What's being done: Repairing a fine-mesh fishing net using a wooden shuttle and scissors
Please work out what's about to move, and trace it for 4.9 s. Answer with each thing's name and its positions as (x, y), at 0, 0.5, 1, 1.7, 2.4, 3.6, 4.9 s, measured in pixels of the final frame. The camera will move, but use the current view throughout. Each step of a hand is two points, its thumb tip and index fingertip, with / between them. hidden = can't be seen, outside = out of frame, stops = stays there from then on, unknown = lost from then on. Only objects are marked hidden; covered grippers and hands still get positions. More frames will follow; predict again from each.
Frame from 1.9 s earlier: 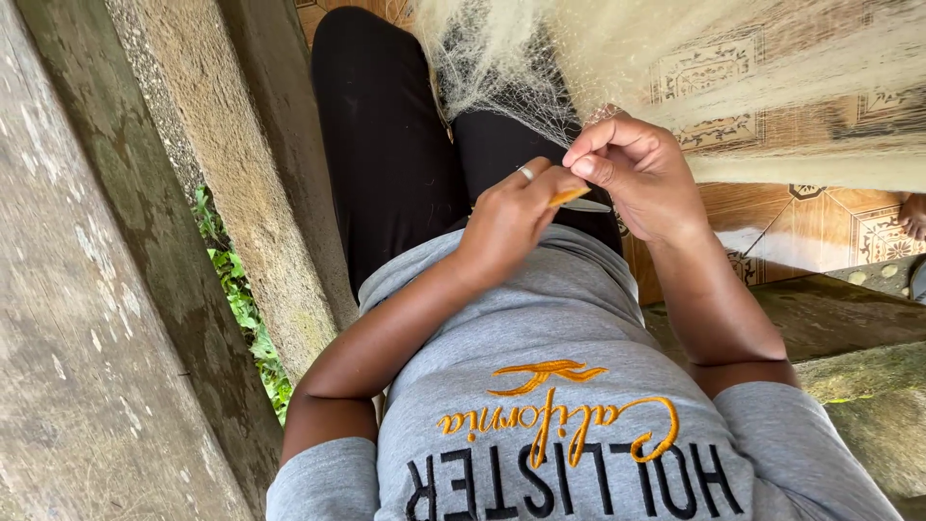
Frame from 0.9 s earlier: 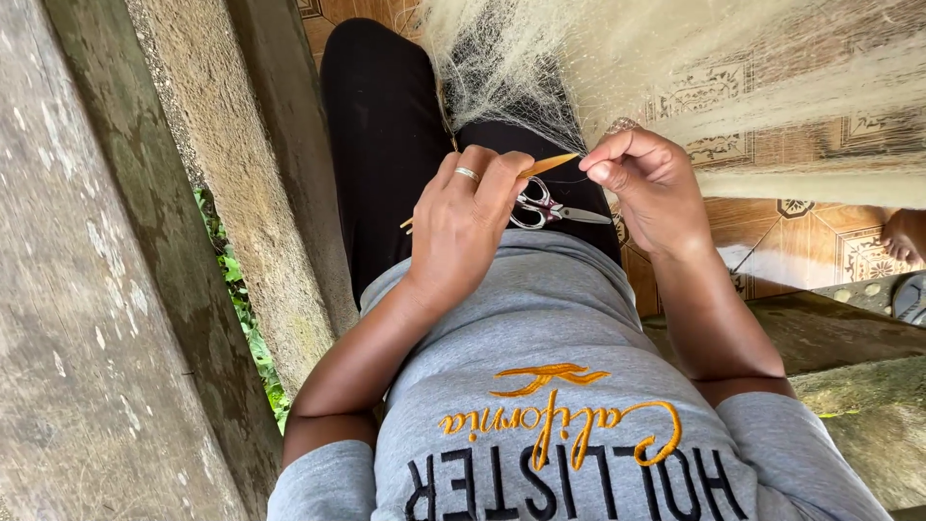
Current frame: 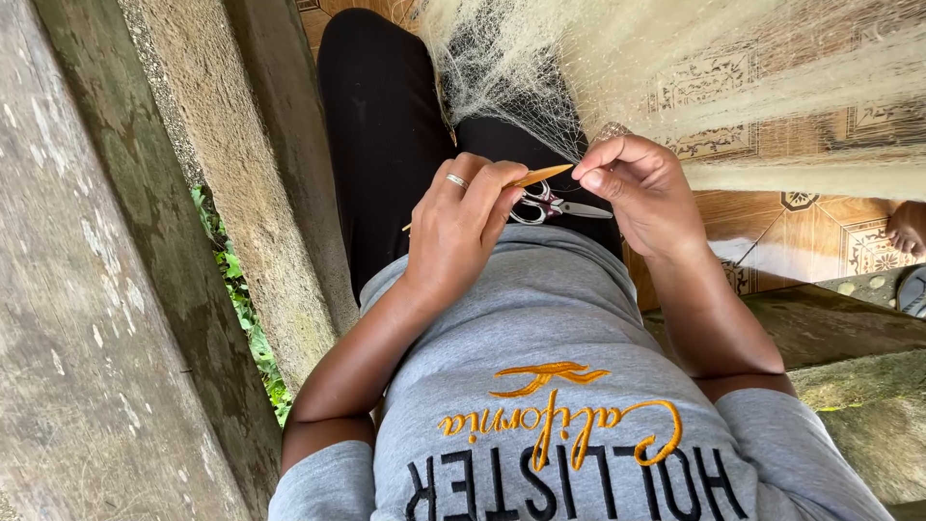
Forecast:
wooden netting shuttle: (506, 187) (509, 188) (532, 193) (665, 363) (492, 282) (515, 210) (503, 291)
fine-mesh fishing net: (625, 75) (625, 72) (634, 75) (622, 69) (635, 78) (626, 85) (650, 74)
left hand: (517, 188)/(523, 172) (527, 187)/(536, 172) (565, 193)/(573, 181) (668, 369)/(696, 372) (496, 284)/(506, 285) (505, 215)/(513, 205) (508, 306)/(527, 277)
right hand: (583, 175)/(584, 167) (568, 185)/(574, 176) (550, 201)/(555, 190) (557, 190)/(557, 184) (593, 169)/(589, 167) (557, 193)/(558, 184) (569, 171)/(571, 164)

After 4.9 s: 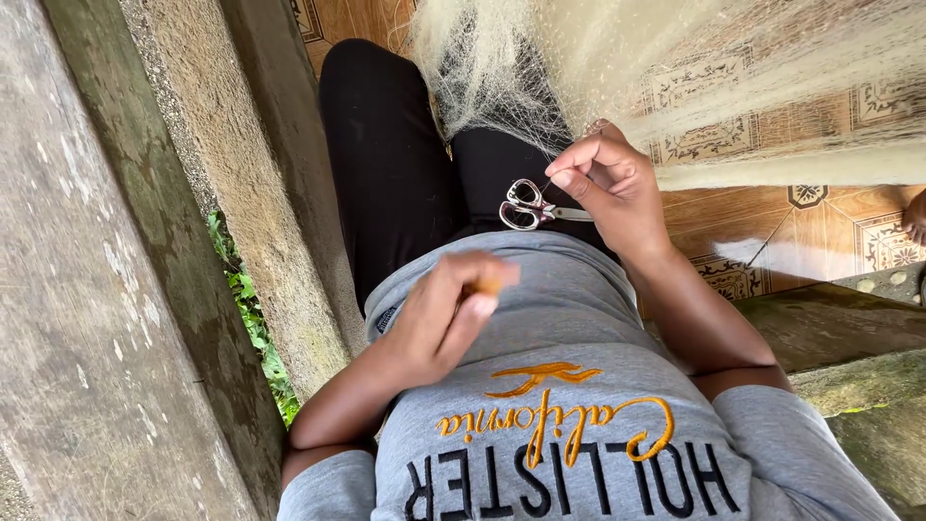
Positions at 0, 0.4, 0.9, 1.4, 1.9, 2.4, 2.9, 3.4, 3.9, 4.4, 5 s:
wooden netting shuttle: (485, 287) (498, 287) (473, 237) (495, 283) (492, 223) (510, 240) (503, 250) (518, 264) (543, 259) (539, 242) (494, 154)
fine-mesh fishing net: (622, 78) (613, 80) (606, 84) (597, 84) (595, 87) (592, 90) (598, 89) (598, 87) (599, 79) stops
left hand: (490, 301)/(508, 273) (513, 290)/(505, 285) (483, 242)/(487, 218) (521, 270)/(524, 270) (508, 218)/(522, 192) (525, 234)/(526, 225) (517, 238)/(520, 239) (527, 252)/(531, 248) (531, 238)/(538, 241) (532, 224)/(541, 223) (525, 146)/(531, 123)
right hand: (553, 174)/(554, 167) (553, 178)/(555, 170) (552, 183)/(556, 176) (545, 190)/(549, 182) (536, 200)/(537, 191) (529, 210)/(530, 200) (533, 207)/(533, 198) (532, 213)/(532, 200) (545, 201)/(544, 197) (560, 168)/(559, 167) (585, 159)/(579, 155)

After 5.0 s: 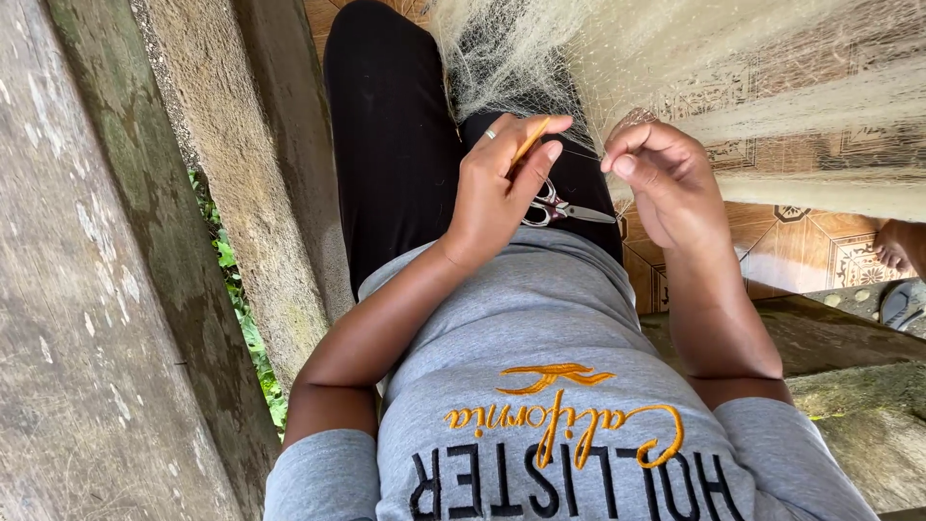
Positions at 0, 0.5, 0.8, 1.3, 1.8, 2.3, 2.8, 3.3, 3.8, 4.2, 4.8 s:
wooden netting shuttle: (524, 148) (535, 179) (509, 209) (499, 200) (513, 199) (517, 197) (512, 203) (532, 231) (448, 203) (429, 192) (532, 196)
left hand: (558, 143)/(568, 119) (539, 172)/(540, 161) (517, 199)/(521, 192) (514, 195)/(517, 193) (523, 192)/(528, 190) (527, 191)/(529, 189) (531, 192)/(537, 173) (540, 217)/(541, 214) (458, 173)/(491, 160) (430, 152)/(452, 139) (534, 201)/(548, 187)
right hand: (613, 161)/(607, 157) (600, 161)/(594, 157) (573, 174)/(567, 168) (564, 182)/(560, 173) (568, 200)/(566, 188) (573, 192)/(572, 181) (578, 197)/(582, 183) (580, 194)/(581, 183) (605, 175)/(606, 167) (622, 155)/(629, 149) (611, 190)/(614, 184)

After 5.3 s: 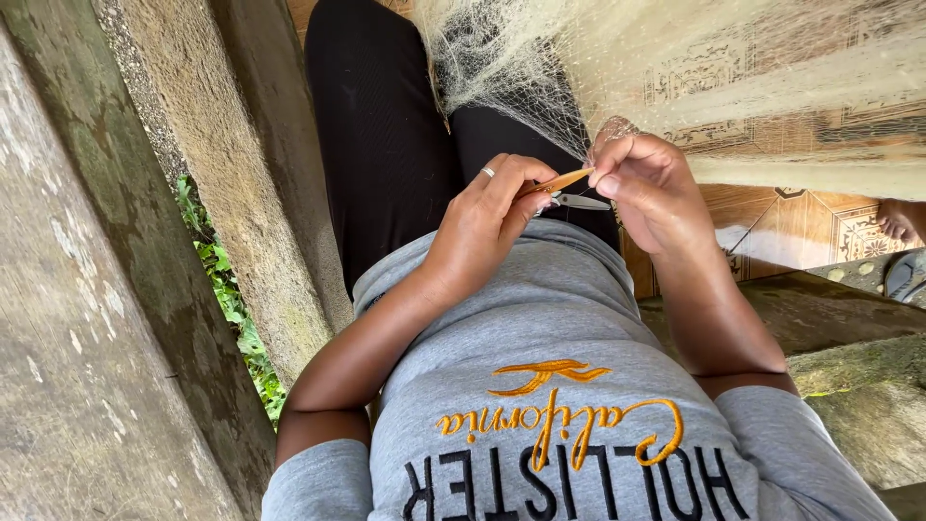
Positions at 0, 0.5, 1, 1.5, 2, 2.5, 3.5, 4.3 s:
wooden netting shuttle: (544, 188) (550, 186) (547, 190) (475, 164) (577, 346) (499, 286) (460, 226) (485, 233)
left hand: (555, 194)/(555, 178) (553, 193)/(554, 178) (555, 199)/(560, 183) (573, 214)/(577, 198) (574, 333)/(608, 335) (547, 299)/(556, 285) (504, 217)/(531, 214) (542, 225)/(552, 231)
right hand: (599, 183)/(601, 174) (599, 182)/(601, 173) (584, 195)/(587, 184) (555, 209)/(567, 195) (575, 196)/(578, 185) (580, 197)/(586, 188) (560, 204)/(566, 192) (552, 206)/(557, 193)

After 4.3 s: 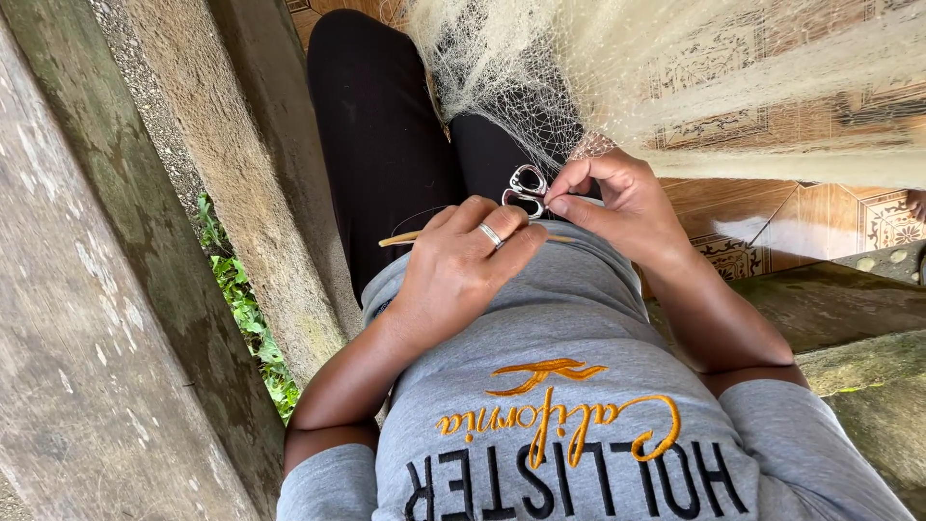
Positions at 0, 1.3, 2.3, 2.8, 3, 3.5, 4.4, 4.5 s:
wooden netting shuttle: (475, 237) (498, 246) (467, 248) (486, 235) (467, 234) (473, 250) (482, 265) (477, 259)
left hand: (529, 227)/(541, 232) (477, 260)/(510, 252) (510, 239)/(511, 254) (518, 216)/(538, 199) (518, 216)/(522, 198) (537, 239)/(529, 235) (544, 254)/(541, 255) (539, 248)/(535, 249)
right hand: (545, 207)/(550, 195) (554, 193)/(560, 182) (579, 175)/(581, 166) (558, 198)/(561, 186) (555, 202)/(556, 189) (545, 212)/(546, 192) (549, 210)/(531, 198) (547, 210)/(529, 196)

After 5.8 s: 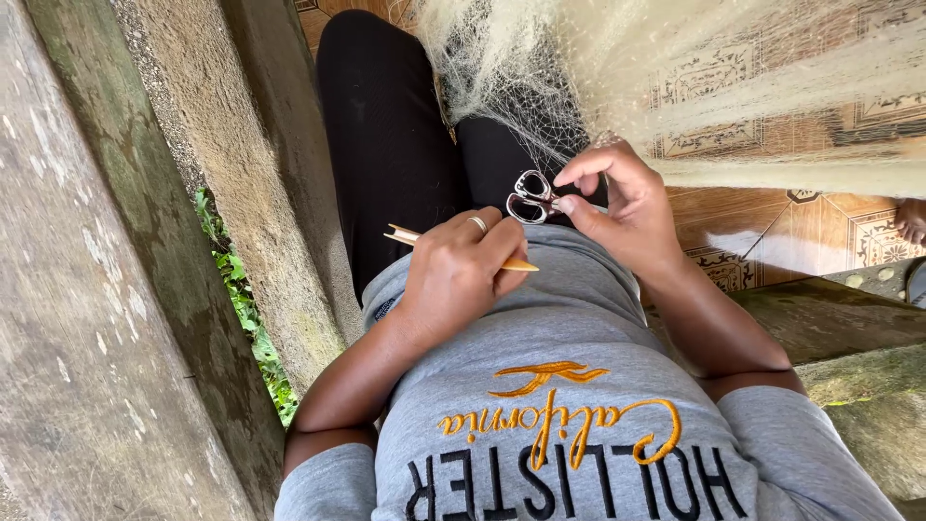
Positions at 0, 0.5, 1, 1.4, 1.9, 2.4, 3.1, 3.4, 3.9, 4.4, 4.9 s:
wooden netting shuttle: (463, 250) (462, 241) (456, 217) (470, 203) (490, 227) (500, 215) (476, 122) (485, 146) (493, 165) (488, 145) (483, 147)
fine-mesh fishing net: (625, 77) (626, 71) (637, 60) (683, 39) (682, 6) (676, 18) (670, 28) (662, 31) (670, 32) stops
left hand: (532, 239)/(509, 254) (525, 229)/(510, 241) (515, 203)/(503, 220) (534, 189)/(514, 210) (561, 214)/(539, 228) (561, 207)/(553, 205) (522, 108)/(530, 103) (527, 131)/(539, 115) (534, 160)/(533, 157) (526, 148)/(530, 163) (527, 146)/(543, 139)
right hand: (557, 203)/(560, 180) (536, 192)/(539, 176) (548, 178)/(552, 170) (559, 150)/(563, 143) (579, 154)/(562, 130) (573, 135)/(556, 124) (605, 97)/(591, 55) (579, 151)/(562, 124) (574, 141)/(558, 125) (567, 160)/(556, 144) (573, 156)/(566, 140)

